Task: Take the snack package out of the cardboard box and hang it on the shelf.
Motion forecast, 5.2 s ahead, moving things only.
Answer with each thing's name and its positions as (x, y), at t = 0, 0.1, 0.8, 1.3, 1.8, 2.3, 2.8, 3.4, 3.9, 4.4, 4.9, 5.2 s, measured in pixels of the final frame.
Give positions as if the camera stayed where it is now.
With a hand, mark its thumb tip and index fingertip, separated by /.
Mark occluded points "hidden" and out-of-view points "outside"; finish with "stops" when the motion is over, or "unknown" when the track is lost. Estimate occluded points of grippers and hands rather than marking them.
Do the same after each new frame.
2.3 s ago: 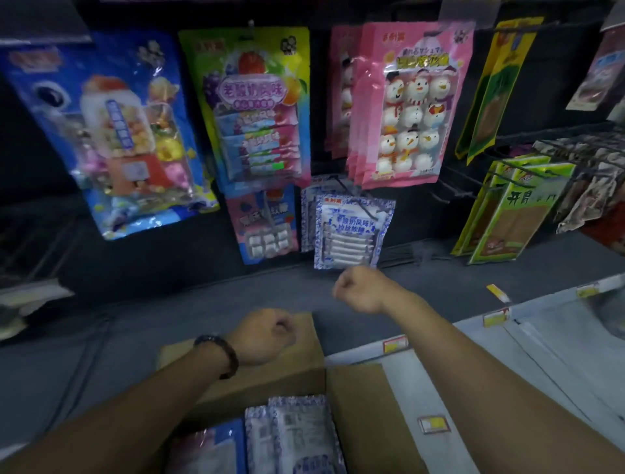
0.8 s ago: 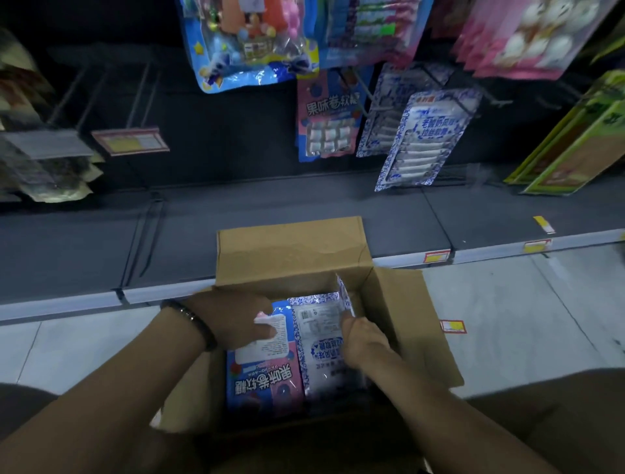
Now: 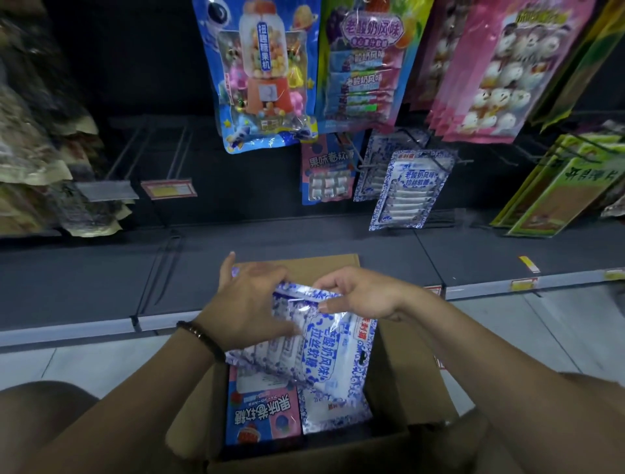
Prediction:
blue-and-white yogurt candy packet: (308, 342) (300, 343) (317, 276) (357, 268) (425, 233) (432, 219) (417, 196) (410, 189) stops
blue-and-white yogurt candy packet: (332, 410) (332, 410) (332, 410) (332, 410) (332, 410) (332, 410) (332, 410) (332, 410) (332, 410) (332, 410) (307, 323) (310, 313)
left hand: (302, 331)/(292, 290) (300, 328)/(280, 301) (293, 258)/(293, 244) (319, 216)/(334, 233) (412, 185)/(406, 187) (421, 168)/(397, 168) (405, 154)/(384, 158) (387, 191)/(385, 191) (316, 284)/(310, 289) (279, 348)/(279, 339) (292, 366)/(289, 357) (288, 363)/(282, 353)
right hand: (319, 305)/(309, 305) (316, 310)/(306, 310) (360, 240)/(369, 252) (403, 216)/(393, 236) (462, 192)/(465, 202) (469, 177)/(465, 189) (448, 183)/(452, 181) (426, 209)/(427, 205) (372, 267)/(371, 276) (335, 375)/(335, 371) (328, 385)/(352, 386) (325, 381)/(344, 385)

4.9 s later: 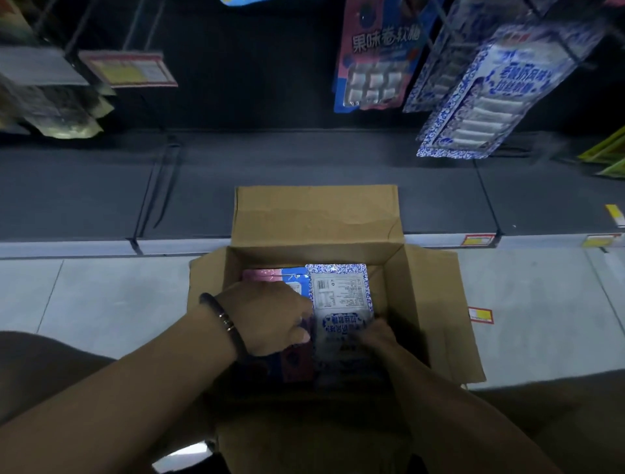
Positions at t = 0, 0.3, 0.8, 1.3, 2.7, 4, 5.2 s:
blue-and-white yogurt candy packet: (341, 318) (343, 312) (353, 329) (377, 285) (416, 245) (537, 153) (508, 105)
left hand: (310, 333)/(306, 317) (304, 327)/(297, 310) (287, 322)/(284, 298) (312, 248)/(305, 213) (349, 206)/(346, 190) (562, 56)/(515, 72) (423, 179)/(421, 183)
right hand: (345, 329)/(369, 330) (341, 325)/(361, 329) (360, 319)/(362, 308) (403, 268)/(393, 249) (474, 183)/(499, 122) (587, 124)/(616, 75) (485, 173)/(477, 177)

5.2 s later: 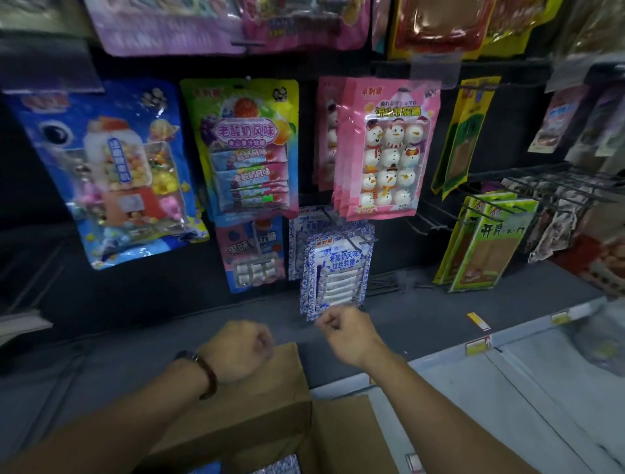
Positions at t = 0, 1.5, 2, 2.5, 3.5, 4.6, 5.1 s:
blue-and-white yogurt candy packet: (279, 466) outside outside (218, 432) (205, 416) (341, 322) (357, 299)
left hand: (273, 346)/(272, 349) outside outside (116, 432)/(129, 450) (170, 437)/(171, 385) (319, 273)/(317, 284) (334, 250)/(324, 261)
right hand: (325, 326)/(319, 331) outside outside (231, 409)/(227, 393) (250, 355)/(252, 303) (363, 290)/(354, 270) (382, 266)/(372, 250)

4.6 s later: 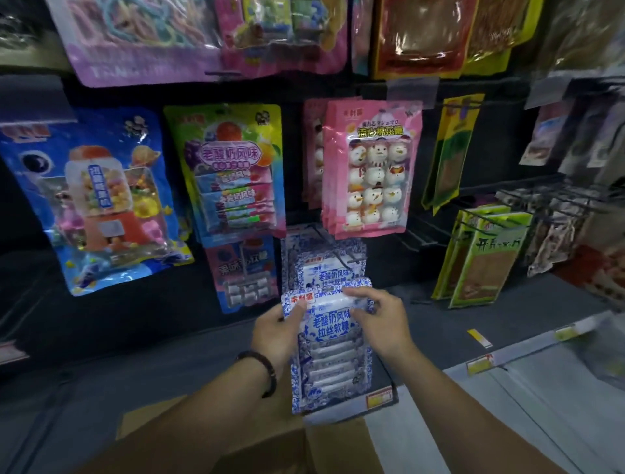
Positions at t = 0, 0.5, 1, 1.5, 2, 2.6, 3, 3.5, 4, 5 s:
blue-and-white yogurt candy packet: (330, 345) (347, 320) (331, 301) (334, 291) stops
pink-and-blue fruit roll candy packet: outside outside outside outside outside outside outside outside outside (112, 410)
left hand: (305, 295)/(304, 305) (323, 270)/(314, 281) (312, 253)/(294, 261) (292, 307)/(290, 314) outside outside outside outside (90, 468)/outside (42, 410)/(22, 446)
right hand: (352, 310)/(343, 290) (372, 285)/(362, 269) (354, 290)/(355, 270) (344, 313)/(344, 297) (234, 391)/(243, 387) outside outside outside (176, 424)/(169, 428) (184, 388)/(180, 381)

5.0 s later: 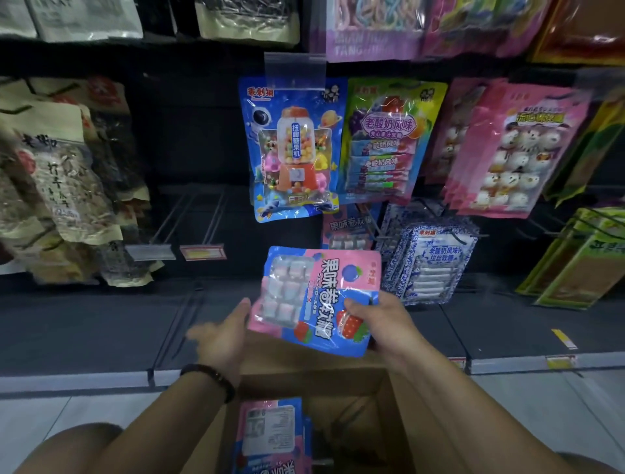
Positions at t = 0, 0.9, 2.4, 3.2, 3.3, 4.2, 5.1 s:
pink-and-blue fruit roll candy packet: (316, 300) (361, 329) (362, 243) (357, 240) stops
pink-and-blue fruit roll candy packet: (270, 438) (270, 438) (270, 438) (270, 438) (270, 438) (265, 462) (273, 414)
left hand: (254, 293)/(225, 315) (333, 277)/(332, 300) (338, 221)/(337, 223) (321, 307)/(317, 309) (306, 327)/(303, 328) (275, 388)/(276, 382) (249, 386)/(245, 376)
right hand: (344, 302)/(340, 296) (395, 282)/(396, 295) (381, 255)/(375, 249) (348, 314)/(343, 319) (339, 320)/(333, 328) outside/(286, 464) (293, 387)/(287, 392)

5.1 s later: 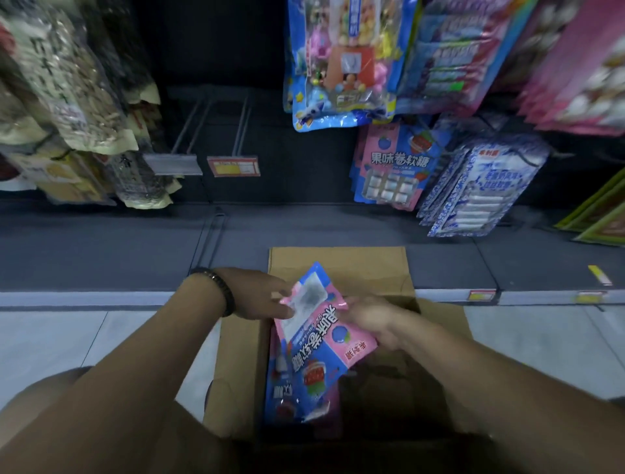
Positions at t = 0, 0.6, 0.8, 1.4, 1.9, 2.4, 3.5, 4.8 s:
pink-and-blue fruit roll candy packet: (320, 337) (385, 250) (379, 235) (417, 265) (440, 238) (455, 212) (428, 158) (394, 174)
left hand: (294, 311)/(285, 301) (332, 238)/(331, 236) (286, 180)/(293, 184) (363, 226)/(371, 236) (379, 223)/(377, 215) (397, 176)/(403, 191) (382, 142)/(376, 149) (298, 309)/(280, 309)
right hand: (334, 313)/(327, 317) (391, 253)/(379, 264) (427, 259)/(403, 241) (425, 235)/(405, 213) (457, 224)/(447, 208) (453, 205)/(452, 175) (421, 195)/(415, 185) (323, 374)/(324, 390)

